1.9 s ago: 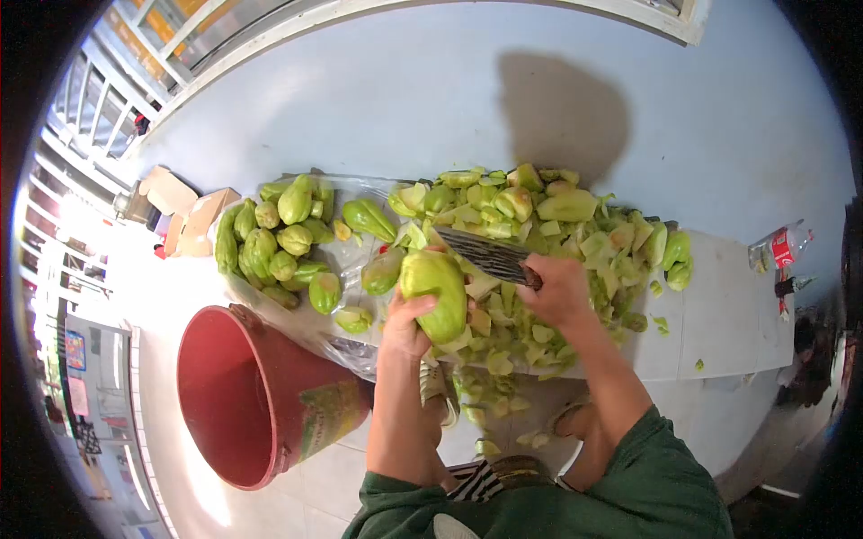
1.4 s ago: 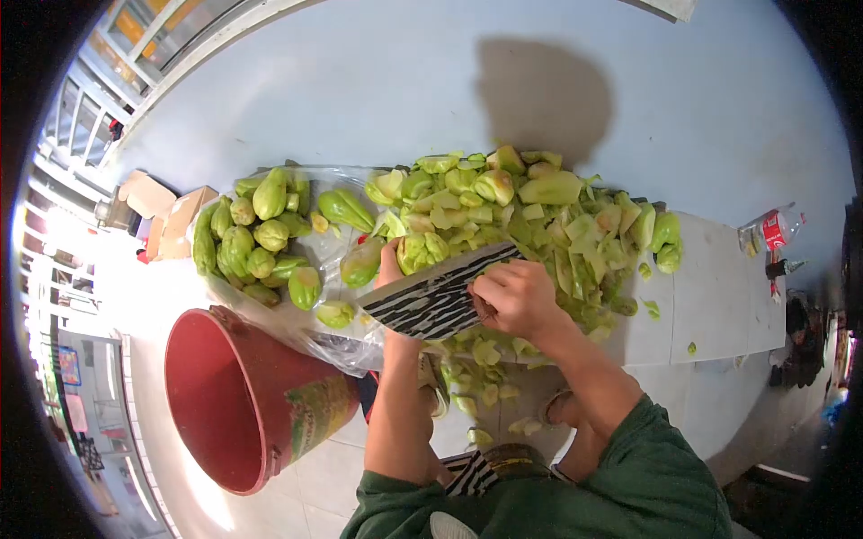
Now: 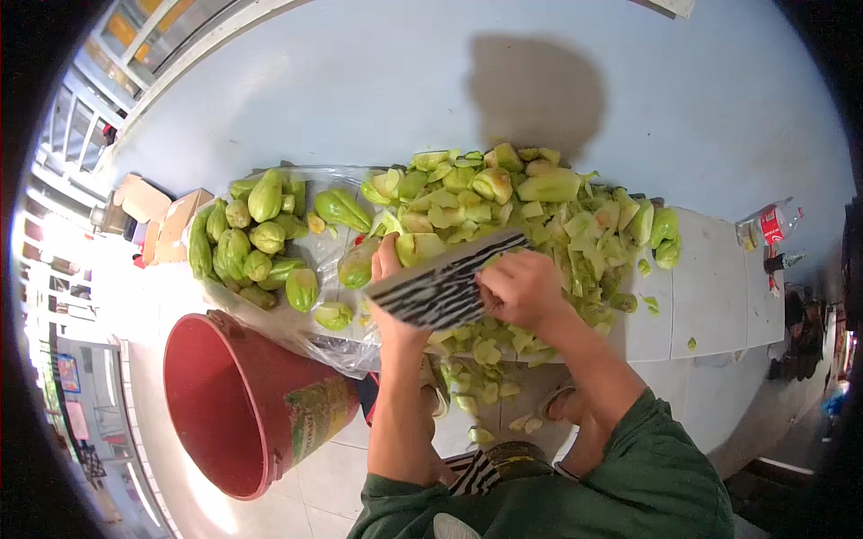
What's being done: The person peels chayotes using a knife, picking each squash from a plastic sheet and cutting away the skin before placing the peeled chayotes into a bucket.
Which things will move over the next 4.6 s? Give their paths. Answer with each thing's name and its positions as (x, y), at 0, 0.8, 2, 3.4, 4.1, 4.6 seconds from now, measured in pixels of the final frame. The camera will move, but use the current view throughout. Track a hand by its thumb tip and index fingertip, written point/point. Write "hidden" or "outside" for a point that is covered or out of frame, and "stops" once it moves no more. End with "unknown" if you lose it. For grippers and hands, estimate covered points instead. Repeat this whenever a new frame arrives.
cleaver knife with dark patterned blade: (442, 284) (514, 196) (745, 206) (641, 169) (533, 191) (464, 284)
green chayote: (418, 251) (416, 255) (692, 217) hidden (665, 200) (665, 200)
green chayote: (341, 209) (341, 209) (341, 209) (337, 203) (349, 205) (445, 234)
left hand: (439, 270)/(395, 236) (440, 270)/(416, 242) (690, 241)/(671, 198) (356, 201)/(319, 214) (370, 211)/(359, 192) (459, 255)/(431, 229)
right hand: (488, 281)/(490, 281) (526, 228)/(536, 240) (730, 218)/(727, 235) (641, 197)/(647, 215) (542, 225)/(558, 231) (504, 301)/(507, 286)

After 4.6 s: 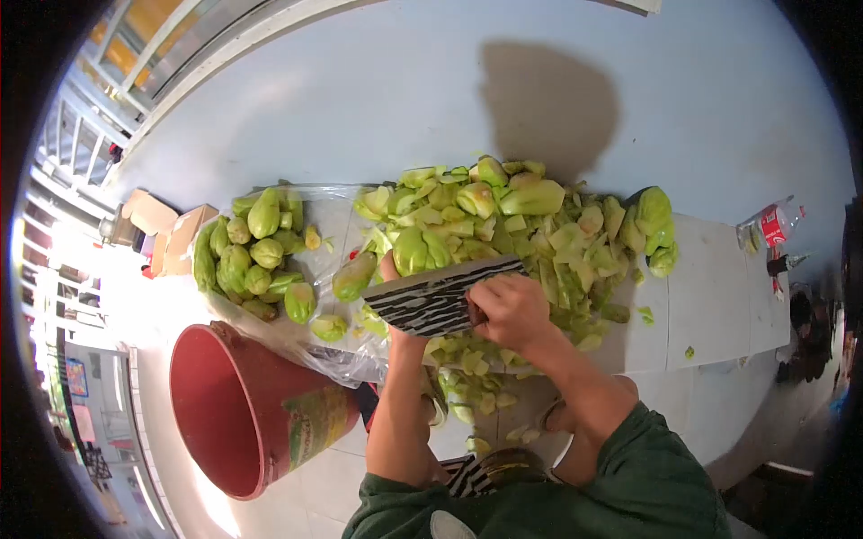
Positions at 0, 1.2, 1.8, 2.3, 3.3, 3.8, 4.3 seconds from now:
cleaver knife with dark patterned blade: (438, 299) (480, 252) (471, 234) (401, 325) (476, 220) (438, 274) (432, 282)
green chayote: (419, 252) (426, 264) (374, 276) (378, 275) (394, 280) (383, 262) (393, 256)
left hand: (434, 271)/(409, 246) (445, 287)/(402, 247) (386, 291)/(373, 254) (387, 285)/(374, 257) (405, 292)/(407, 262) (407, 275)/(390, 249) (407, 270)/(393, 249)
right hand: (479, 315)/(480, 301) (495, 282)/(504, 270) (490, 262)/(504, 255) (454, 314)/(453, 307) (499, 250)/(514, 250) (475, 294)/(477, 278) (471, 285)/(476, 280)

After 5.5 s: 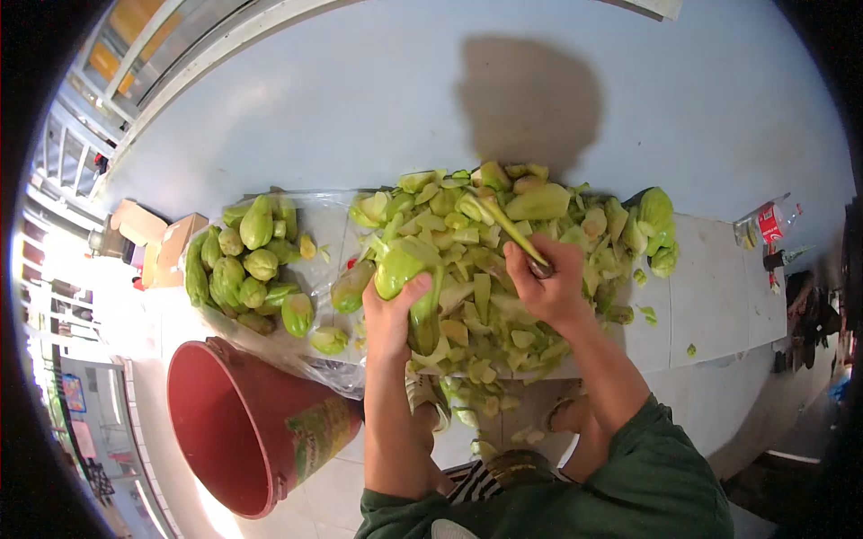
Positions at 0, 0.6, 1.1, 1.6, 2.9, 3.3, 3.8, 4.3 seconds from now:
cleaver knife with dark patterned blade: (510, 229) (455, 275) (448, 283) (484, 228) (767, 219) (764, 218) (731, 194) (696, 189)
green chayote: (409, 280) (395, 269) (409, 273) (397, 282) (711, 232) (699, 239) (691, 242) (691, 242)
left hand: (426, 278)/(413, 258) (423, 304)/(403, 265) (429, 312)/(405, 266) (426, 315)/(403, 265) (713, 257)/(706, 223) (695, 260)/(697, 228) (598, 259)/(600, 242) (358, 215)/(346, 210)
right hand: (508, 261)/(520, 258) (494, 298)/(501, 277) (494, 307)/(498, 285) (509, 255)/(522, 250) (748, 242)/(745, 255) (746, 239)/(743, 253) (712, 214)/(710, 220) (670, 201)/(669, 209)

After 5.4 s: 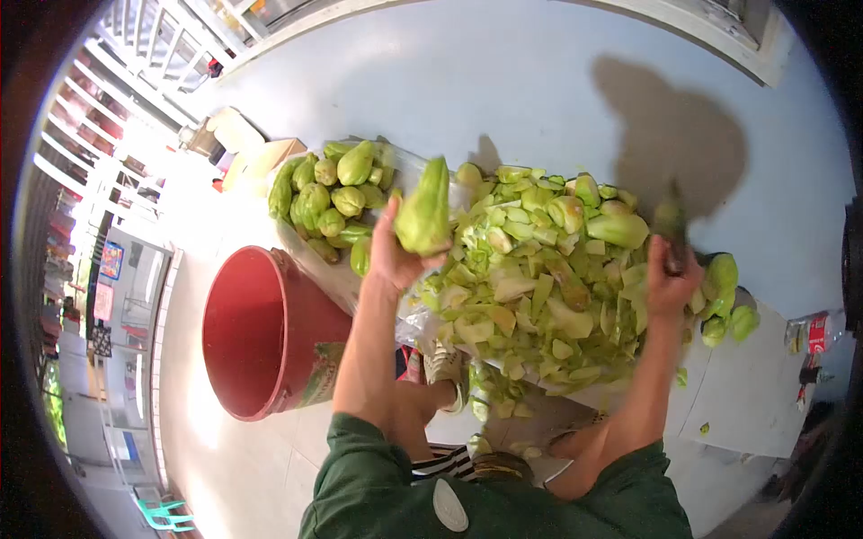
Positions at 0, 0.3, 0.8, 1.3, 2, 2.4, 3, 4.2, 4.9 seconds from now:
cleaver knife with dark patterned blade: (672, 226) (550, 277) (527, 264) (579, 214) (522, 275) (503, 292) (490, 291) (563, 212) (479, 287)
green chayote: (425, 212) (477, 243) (501, 242) (488, 242) (502, 227) (485, 232) (485, 231) (467, 225) (477, 227)
left hand: (395, 199)/(429, 206) (455, 245)/(483, 231) (508, 267)/(493, 223) (476, 236)/(489, 227) (523, 252)/(491, 201) (515, 244)/(471, 195) (511, 243)/(471, 210) (448, 231)/(464, 197) (484, 239)/(475, 197)
right hand: (658, 238)/(660, 248) (573, 296)/(582, 281) (551, 292)/(563, 272) (589, 251)/(596, 260) (559, 280)/(566, 280) (543, 282)/(557, 291) (530, 295)/(540, 292) (577, 249)/(588, 247) (527, 292)/(533, 289)

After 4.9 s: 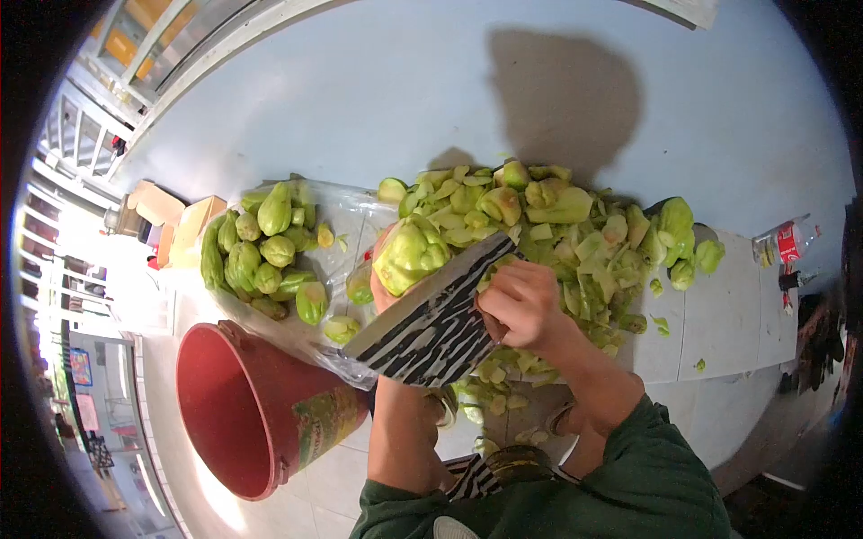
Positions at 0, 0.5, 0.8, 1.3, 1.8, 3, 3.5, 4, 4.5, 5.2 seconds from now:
cleaver knife with dark patterned blade: (431, 321) (490, 214) (464, 275) (479, 220) (416, 327) (456, 280) (496, 201) (435, 282) (492, 217) (507, 187)
green chayote: (411, 256) (414, 262) (394, 266) (402, 287) (399, 257) (405, 259) (399, 257) (412, 244) (408, 258) (400, 280)
left hand: (422, 271)/(401, 224) (449, 288)/(406, 229) (408, 288)/(402, 243) (374, 311)/(428, 252) (352, 290)/(408, 250) (353, 274)/(405, 245) (432, 270)/(383, 235) (433, 266)/(388, 234) (431, 267)/(378, 235) (364, 260)/(400, 245)
right hand: (483, 311)/(489, 307) (514, 248)/(529, 248) (501, 290)/(514, 279) (502, 256)/(520, 251) (474, 307)/(492, 316) (475, 293)/(488, 287) (518, 236)/(528, 236) (484, 294)/(487, 284) (520, 244)/(534, 240) (526, 224)/(538, 233)

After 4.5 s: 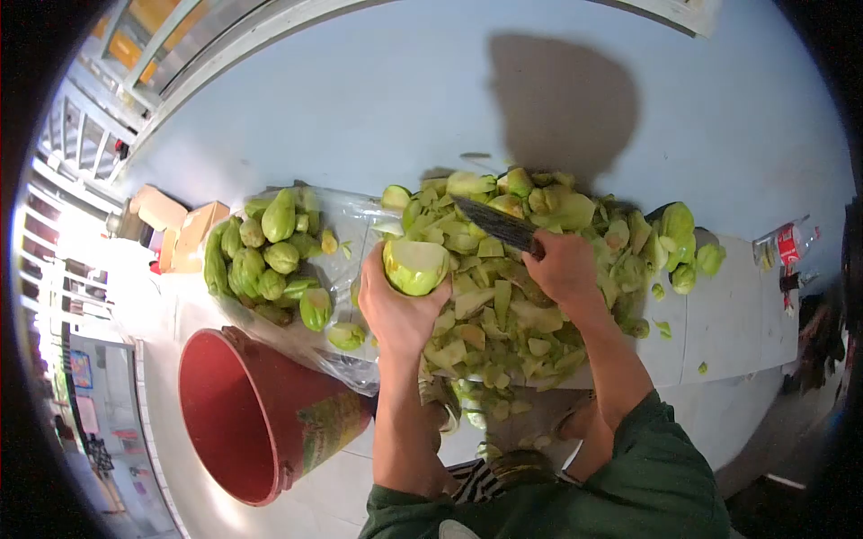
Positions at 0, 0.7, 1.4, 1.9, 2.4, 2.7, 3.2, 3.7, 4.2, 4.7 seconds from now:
cleaver knife with dark patterned blade: (496, 224) (512, 194) (762, 219) (790, 248) (754, 230) (720, 211) (649, 190) (494, 271) (476, 307) (495, 255)
green chayote: (415, 265) (407, 287) (659, 257) (718, 237) (705, 240) stops
green chayote: (280, 257) (280, 257) (280, 257) (280, 257) (280, 257) (280, 257) (281, 255) (370, 269) (462, 261) (443, 286)
left hand: (437, 274)/(385, 242) (370, 267)/(406, 252) (671, 277)/(648, 246) (718, 264)/(719, 231) (659, 268)/(668, 240) (350, 235)/(336, 221) (287, 263)/(278, 242) (384, 294)/(365, 263) (476, 309)/(441, 262) (468, 322)/(438, 266)
right hand: (524, 250)/(538, 247) (531, 231)/(543, 239) (749, 247)/(748, 261) (774, 267)/(773, 281) (743, 252)/(744, 263) (710, 236)/(714, 248) (638, 228)/(649, 232) (517, 295)/(531, 286) (525, 324)/(528, 310) (523, 291)/(533, 280)

